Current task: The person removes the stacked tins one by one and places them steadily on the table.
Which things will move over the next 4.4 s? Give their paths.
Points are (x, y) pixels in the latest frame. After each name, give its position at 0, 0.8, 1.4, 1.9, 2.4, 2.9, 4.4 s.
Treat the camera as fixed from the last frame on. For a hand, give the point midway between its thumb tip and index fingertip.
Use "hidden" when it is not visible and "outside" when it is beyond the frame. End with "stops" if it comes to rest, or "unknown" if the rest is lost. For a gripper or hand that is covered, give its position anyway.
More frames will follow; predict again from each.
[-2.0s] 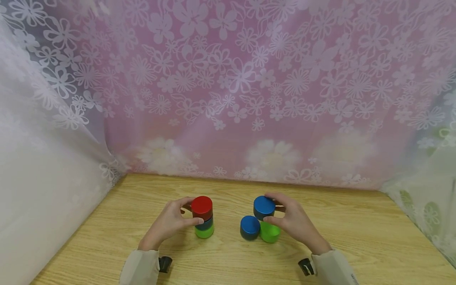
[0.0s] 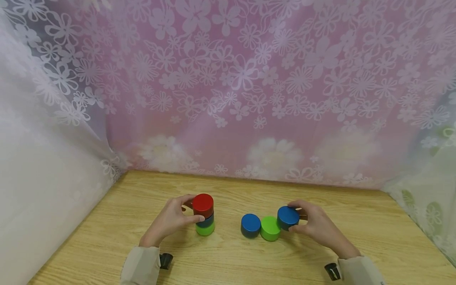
round blue tin: (288, 218) (291, 228) stops
left hand: (209, 208) (209, 208) (209, 207) (209, 207) (209, 211) (210, 214) (209, 217)
right hand: (291, 218) (294, 227) (290, 220) (273, 199) (264, 196) (253, 196) (214, 202)

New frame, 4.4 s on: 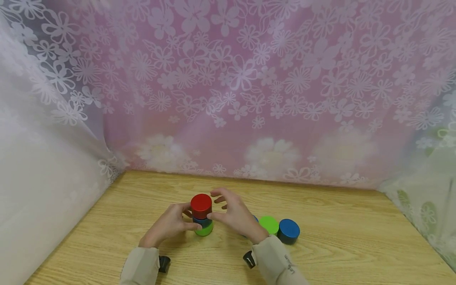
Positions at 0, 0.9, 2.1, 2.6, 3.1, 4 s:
round red tin: (201, 206) (201, 206) (216, 202) (224, 201) (233, 202) (249, 202)
right hand: (213, 202) (208, 202) (220, 200) (228, 199) (238, 200) (253, 201)

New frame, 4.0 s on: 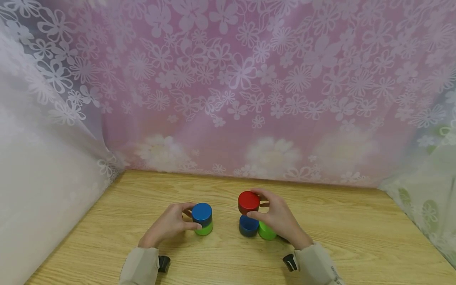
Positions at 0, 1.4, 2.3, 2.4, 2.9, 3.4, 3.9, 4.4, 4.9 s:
round red tin: (249, 203) (269, 206) (282, 210) (284, 210) (290, 211) (297, 215) (304, 219) (311, 222) (312, 226)
right hand: (253, 202) (273, 205) (285, 209) (287, 208) (293, 211) (301, 214) (308, 218) (314, 221) (315, 225)

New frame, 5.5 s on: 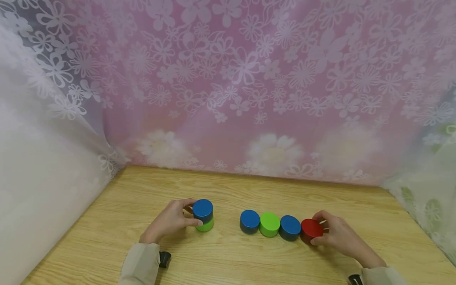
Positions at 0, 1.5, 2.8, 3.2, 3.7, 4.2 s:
left hand: (208, 212) (208, 215) (207, 221) stops
right hand: (315, 230) (297, 197) (261, 195) (247, 199) (226, 205) (214, 207)

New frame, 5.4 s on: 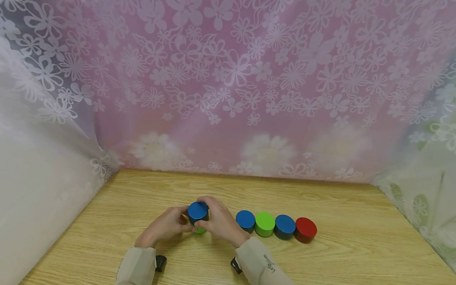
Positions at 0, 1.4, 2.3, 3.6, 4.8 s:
round blue tin: (198, 213) (219, 207) (237, 204) (256, 207) (272, 208)
right hand: (201, 212) (222, 204) (238, 202) (259, 203) (275, 206)

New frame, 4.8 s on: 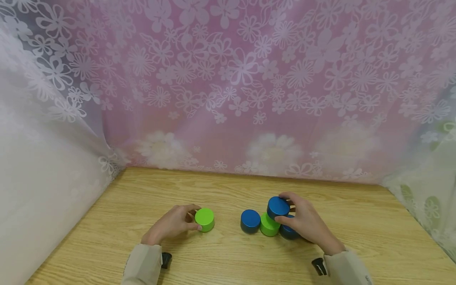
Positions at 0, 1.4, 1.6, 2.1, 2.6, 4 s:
round blue tin: (278, 208) (301, 213) (305, 213) (310, 215) (315, 217) (333, 223)
right hand: (280, 206) (303, 210) (307, 211) (312, 213) (317, 214) (335, 219)

